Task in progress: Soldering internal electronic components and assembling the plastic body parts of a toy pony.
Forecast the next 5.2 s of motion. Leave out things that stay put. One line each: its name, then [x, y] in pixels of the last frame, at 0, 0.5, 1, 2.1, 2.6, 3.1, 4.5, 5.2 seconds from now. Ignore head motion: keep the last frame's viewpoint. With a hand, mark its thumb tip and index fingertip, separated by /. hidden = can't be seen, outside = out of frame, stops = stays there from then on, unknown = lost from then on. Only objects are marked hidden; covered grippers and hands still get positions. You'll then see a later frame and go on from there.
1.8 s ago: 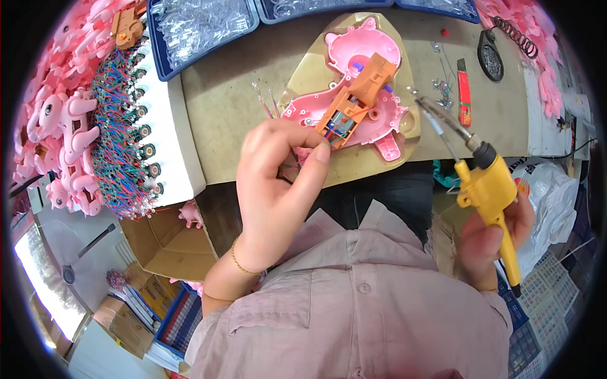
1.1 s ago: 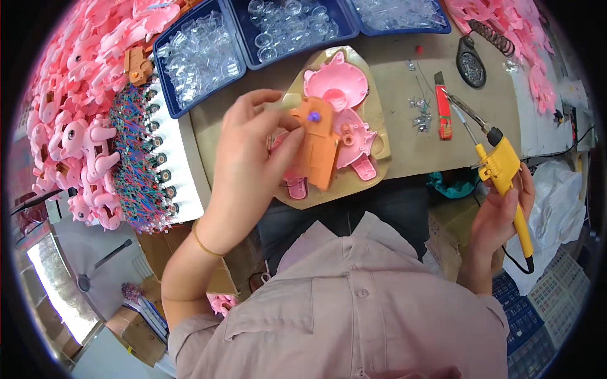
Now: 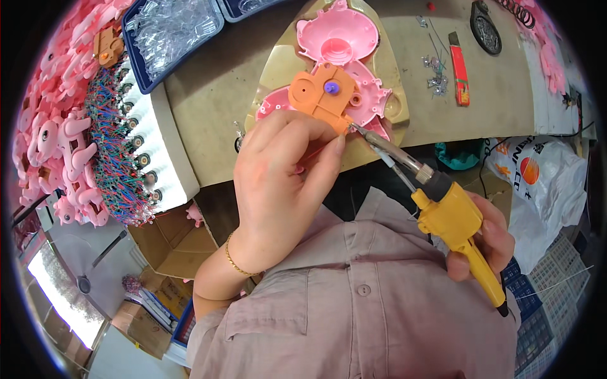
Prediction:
yellow soldering gun: [450, 213] [442, 215] [440, 218] hidden [545, 48] stops
orange gearbox module: [321, 99] [323, 99] [323, 100] [314, 116] [314, 129] [385, 100] [355, 125] [347, 107]
small round speaker with colored wires: [239, 143] [241, 143] [241, 144] [238, 140] [235, 100] [234, 58] hidden hidden
left hand: [334, 146]/[324, 146] [336, 148]/[327, 145] [336, 147]/[327, 145] [206, 98]/[199, 75] [262, 169]/[260, 156] [259, 121]/[256, 97] [277, 165]/[275, 133] [294, 86]/[284, 73]
right hand: [455, 262]/[488, 202] [444, 251]/[477, 210] [440, 264]/[471, 220] unknown

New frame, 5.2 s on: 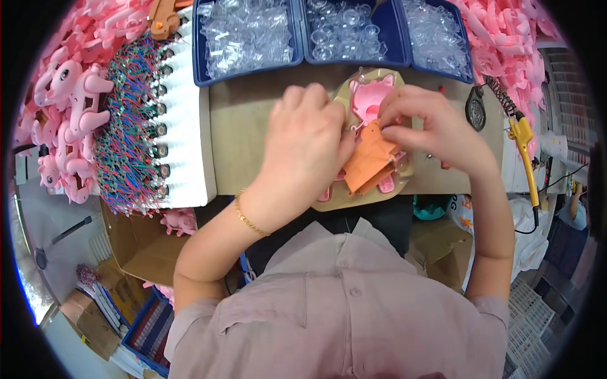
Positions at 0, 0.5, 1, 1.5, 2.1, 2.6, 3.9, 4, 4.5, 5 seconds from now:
orange gearbox module: [371, 157] [353, 196] [353, 196] [353, 196] [353, 196] [353, 196] [356, 158] [356, 155] [367, 153] [367, 151]
small round speaker with colored wires: hidden [329, 106] [346, 107] [332, 116] [331, 117] [340, 124] [309, 110] [309, 110] [309, 110] [327, 98]
left hand: [341, 133]/[336, 120] [345, 133]/[333, 129] [336, 127]/[337, 105] [341, 131]/[334, 122] [343, 133]/[335, 127] [346, 128]/[337, 120] [309, 194]/[319, 169] [308, 190]/[316, 161] [344, 168]/[357, 143] [326, 144]/[331, 123]
right hand: [395, 138]/[392, 126] [387, 114]/[387, 104] [384, 171]/[376, 159] [364, 151]/[365, 145] [367, 152]/[362, 142] [361, 151]/[354, 140] [376, 181]/[358, 139] [384, 180]/[376, 134] [393, 151]/[391, 122] [358, 141]/[348, 126]

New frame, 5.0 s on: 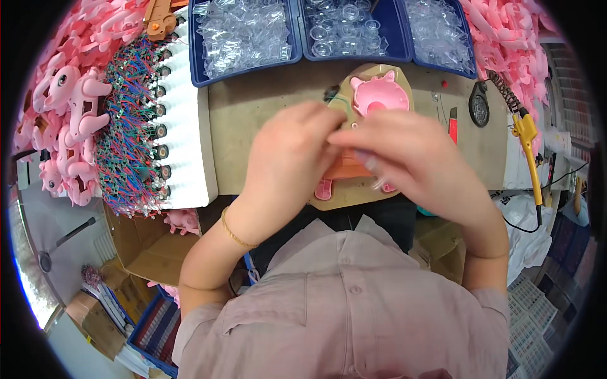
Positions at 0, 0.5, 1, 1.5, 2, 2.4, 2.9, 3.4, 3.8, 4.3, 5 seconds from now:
small round speaker with colored wires: [332, 95] [362, 95] [377, 114] stops
left hand: [331, 143]/[336, 121] [343, 152]/[356, 135] [344, 143]/[341, 134] [345, 138]/[339, 132] [342, 181]/[352, 163] [346, 168]/[353, 146] [374, 179]/[388, 163] [360, 190]/[377, 174] [360, 189]/[375, 172] [358, 193]/[380, 172] [364, 197]/[382, 175]
right hand: [365, 142]/[354, 125] [365, 101]/[364, 86] [390, 110]/[389, 98] [386, 170]/[391, 160] [408, 174]/[412, 141] [428, 164]/[423, 154] [426, 165]/[427, 163] [414, 195]/[416, 193] [411, 158]/[412, 152] [410, 158]/[408, 146] [410, 161]/[411, 152]

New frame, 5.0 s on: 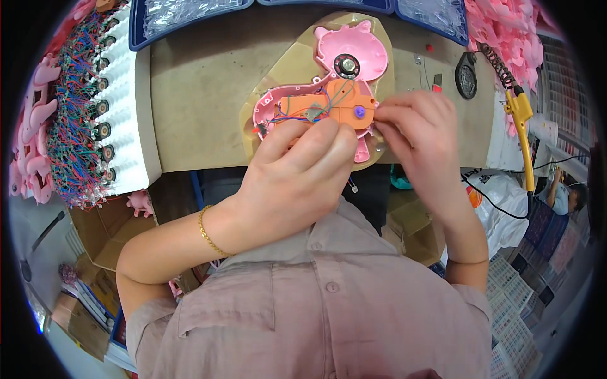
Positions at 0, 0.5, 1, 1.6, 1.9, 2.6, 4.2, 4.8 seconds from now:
pink pony body half with legs and blue linkage: hidden hidden hidden hidden hidden [317, 94] [235, 68] [298, 87]
clear round plastic cap: hidden hidden hidden [415, 91] [378, 126] hidden hidden hidden
left hand: [326, 167]/[348, 141] [322, 172]/[335, 150] unknown
right hand: [385, 124]/[385, 113] [398, 85]/[400, 74] outside [426, 95]/[419, 71] [381, 146]/[391, 123] [496, 113]/[473, 28] [335, 165]/[334, 151] [323, 144]/[324, 127]

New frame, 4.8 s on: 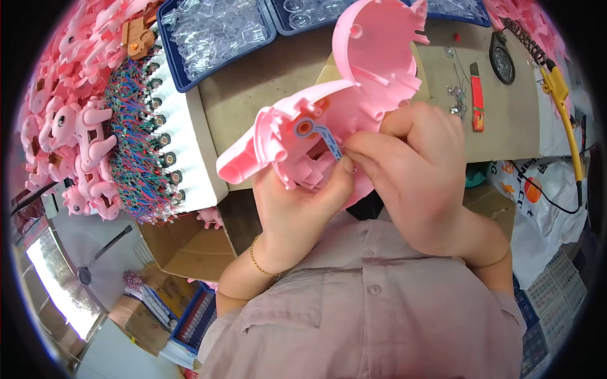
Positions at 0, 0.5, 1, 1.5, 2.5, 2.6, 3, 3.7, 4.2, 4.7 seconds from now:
pink pony body half with legs and blue linkage: [332, 112] [332, 105] [332, 107] [328, 116] [401, 95] [403, 97] [385, 106] [343, 102] [345, 101] [340, 128]
left hand: [349, 160]/[322, 117] [349, 154]/[332, 116] [346, 158]/[325, 119] [349, 159]/[325, 127] [336, 149]/[328, 130] [358, 140]/[353, 122] [360, 173]/[352, 144] [361, 185]/[347, 146] [349, 181]/[357, 151] [348, 187]/[365, 164]
right hand: [364, 159]/[359, 146] [363, 152]/[362, 138] [363, 144]/[364, 133] [361, 153]/[367, 144] [412, 147]/[375, 95] [401, 136]/[370, 90] [386, 137]/[370, 98] [395, 145]/[405, 131] [395, 146]/[413, 144] [357, 144]/[345, 137]

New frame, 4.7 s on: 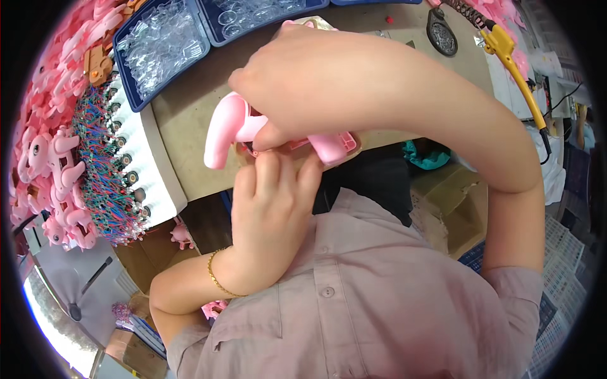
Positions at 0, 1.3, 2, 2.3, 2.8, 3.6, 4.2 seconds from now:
pink pony body half with legs and blue linkage: [266, 123] [279, 120] [302, 105] [304, 102] [299, 95] [301, 96] [297, 185]
left hand: [288, 179]/[299, 154] [256, 180]/[243, 151] [294, 161]/[308, 84] [296, 146]/[302, 91] [308, 143]/[297, 91] [299, 143]/[297, 88] [300, 219]/[281, 152]
right hand: [283, 134]/[273, 131] [309, 138]/[252, 107] [359, 142]/[356, 145] [341, 155]/[338, 169] [260, 38]/[275, 38] [281, 10]/[290, 16] [318, 224]/[290, 92]

